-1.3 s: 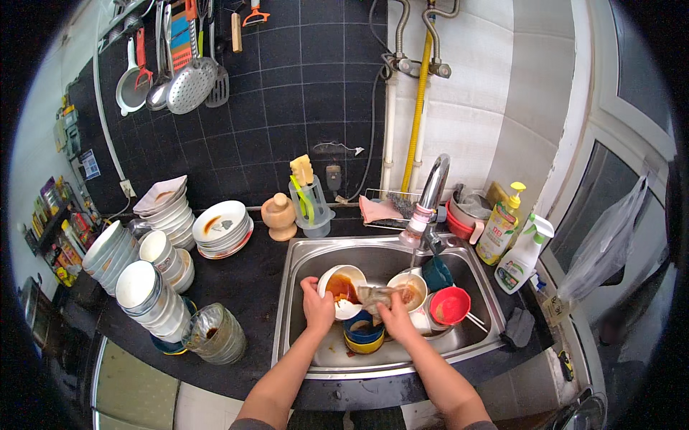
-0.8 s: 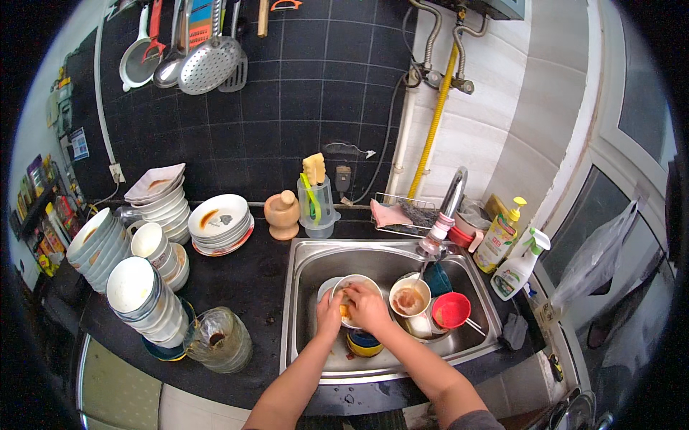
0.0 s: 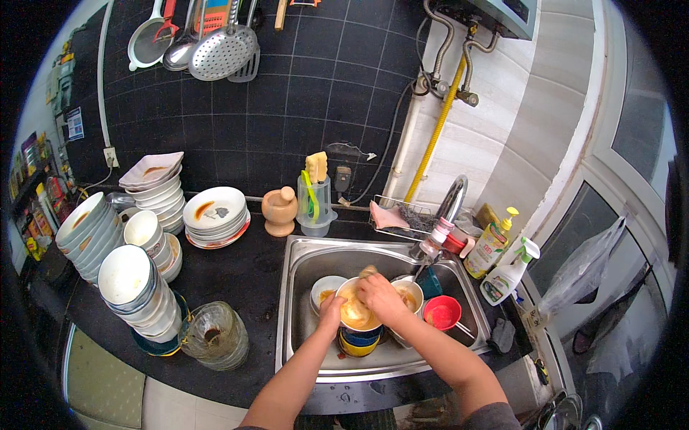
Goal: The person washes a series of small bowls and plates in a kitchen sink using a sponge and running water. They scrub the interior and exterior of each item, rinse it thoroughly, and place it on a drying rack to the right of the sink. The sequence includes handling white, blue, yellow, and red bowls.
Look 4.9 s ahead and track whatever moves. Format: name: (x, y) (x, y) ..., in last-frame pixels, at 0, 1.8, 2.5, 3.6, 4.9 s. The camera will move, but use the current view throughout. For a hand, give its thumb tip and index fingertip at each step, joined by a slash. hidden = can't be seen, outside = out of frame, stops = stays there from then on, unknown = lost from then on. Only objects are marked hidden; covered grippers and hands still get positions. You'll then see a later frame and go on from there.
sauce-stained white bowl: (358, 304) (358, 305) (360, 294) (358, 295) (341, 283)
gray dishcloth: (367, 274) (368, 290) (372, 278) (368, 281) (338, 293)
left hand: (344, 297)/(348, 295) (339, 280)/(358, 290) (358, 298)/(361, 285) (359, 298)/(361, 284) (332, 291)/(334, 279)
right hand: (365, 301)/(364, 297) (353, 302)/(360, 292) (383, 280)/(372, 276) (374, 289)/(373, 273) (347, 314)/(351, 286)

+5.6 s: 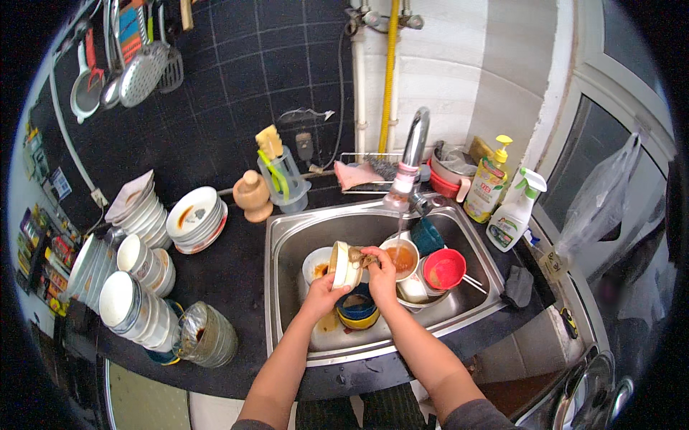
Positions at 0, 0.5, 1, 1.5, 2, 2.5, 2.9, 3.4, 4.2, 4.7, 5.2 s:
sauce-stained white bowl: (346, 266) (356, 267) (359, 285) (321, 302) (324, 328) stops
gray dishcloth: (362, 257) (384, 240) (386, 249) (388, 255) (380, 258) (386, 255) (392, 255) (389, 256) (407, 242) (391, 264) (397, 260)
left hand: (350, 288)/(349, 276) (354, 294)/(353, 286) (346, 310)/(348, 303) (313, 325)/(315, 317) (313, 344)/(319, 337) (307, 346)/(309, 343) (321, 296)/(315, 307) (312, 283)/(314, 292) (330, 268)/(326, 270) (338, 277)/(339, 277) (341, 278)/(343, 278)
right hand: (372, 263)/(366, 250) (399, 245)/(394, 235) (393, 251)/(393, 240) (399, 252)/(395, 243) (389, 248)/(383, 247) (398, 247)/(394, 244) (396, 252)/(397, 245) (395, 250)/(392, 246) (417, 238)/(413, 231) (394, 274)/(389, 263) (400, 279)/(397, 265)

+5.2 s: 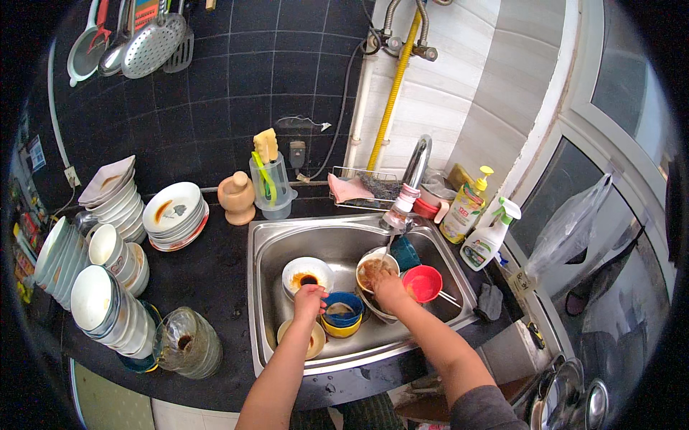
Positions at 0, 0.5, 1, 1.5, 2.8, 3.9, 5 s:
left hand: (321, 288)/(322, 289) (326, 289)/(327, 290) (335, 291)/(337, 291) (365, 269)/(369, 266) (389, 287)/(389, 275) (356, 263)/(362, 257) (357, 264)/(362, 256)
right hand: (376, 292)/(373, 278) (364, 287)/(370, 273) (404, 254)/(384, 255) (402, 256)/(381, 252) (386, 253)/(378, 248) (384, 276)/(383, 255) (396, 261)/(391, 252)

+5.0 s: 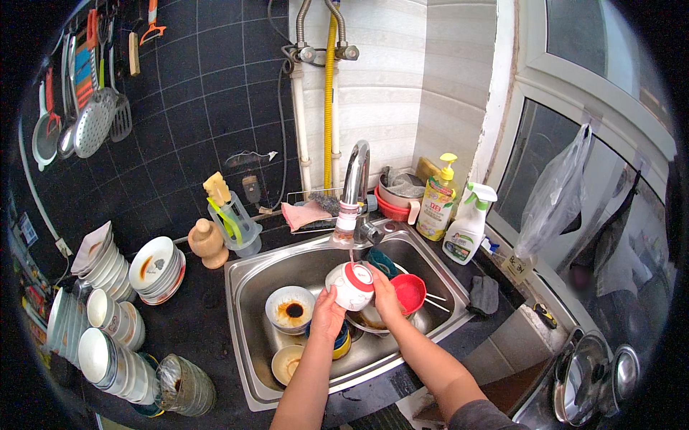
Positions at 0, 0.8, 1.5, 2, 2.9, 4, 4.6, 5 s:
gray dishcloth: hidden (349, 269) hidden hidden (350, 271) (357, 298) (348, 297) (351, 274)
left hand: (331, 286)/(337, 276) (350, 296)/(351, 285) (357, 298)/(356, 290) (340, 286)/(337, 284) (332, 283)/(336, 290) (328, 285)/(329, 289) (329, 284)/(336, 285) (343, 295)/(342, 289)
right hand: (373, 274)/(367, 266) (351, 293)/(343, 278) (366, 275)/(368, 272) (370, 286)/(364, 286) (361, 269)/(359, 258) (357, 302)/(363, 297) (348, 296)/(348, 292) (357, 291)/(355, 286)

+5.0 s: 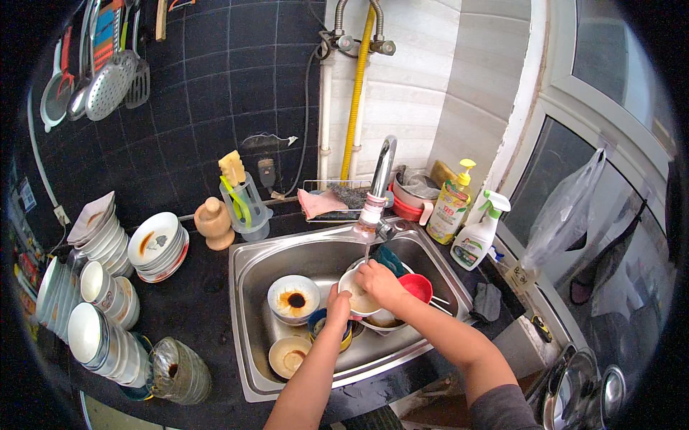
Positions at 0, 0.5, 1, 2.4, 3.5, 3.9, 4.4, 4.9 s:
white bowl with red base: (361, 290) (352, 287) (356, 283) (351, 284) (354, 294) (348, 283) (362, 279) (356, 274)
gray dishcloth: (360, 269) (364, 276) (370, 290) (358, 288) (364, 298) (361, 297) (374, 309) (371, 307)
left hand: (349, 289)/(347, 283) (336, 291)/(327, 275) (352, 292)/(334, 271) (346, 295)/(331, 274) (336, 294)/(333, 282) (332, 292)/(324, 271) (358, 319)/(370, 294) (358, 287)/(355, 282)
right hand: (364, 286)/(362, 281) (356, 281)/(366, 283) (363, 285)/(364, 287) (357, 282)/(363, 287) (365, 281)/(370, 277) (363, 281)/(371, 278) (382, 281)/(385, 274) (376, 275)/(380, 270)

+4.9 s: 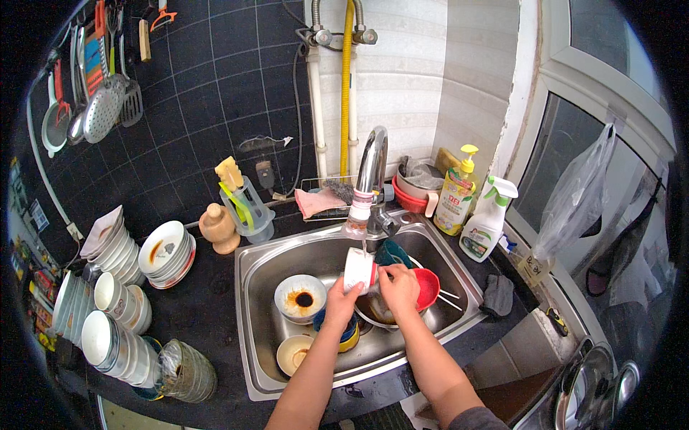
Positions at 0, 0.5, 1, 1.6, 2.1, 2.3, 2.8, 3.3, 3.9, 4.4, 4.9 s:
left hand: (362, 284)/(359, 279) (361, 281)/(359, 270) (364, 285)/(361, 273) (338, 276)/(343, 263) (348, 277)/(354, 265) (340, 274)/(354, 266) (340, 274)/(332, 266) (345, 245)/(346, 252) (375, 287)/(367, 261) (389, 278)/(383, 251) (352, 260)/(331, 247)
right hand: (381, 271)/(386, 266) (353, 273)/(373, 246) (336, 265)/(346, 245) (376, 252)/(360, 251) (375, 254)/(364, 257) (380, 252)/(364, 258) (371, 258)/(360, 259) (363, 261)/(354, 263) (377, 256)/(367, 256) (376, 260)/(365, 256) (384, 257)/(369, 252)

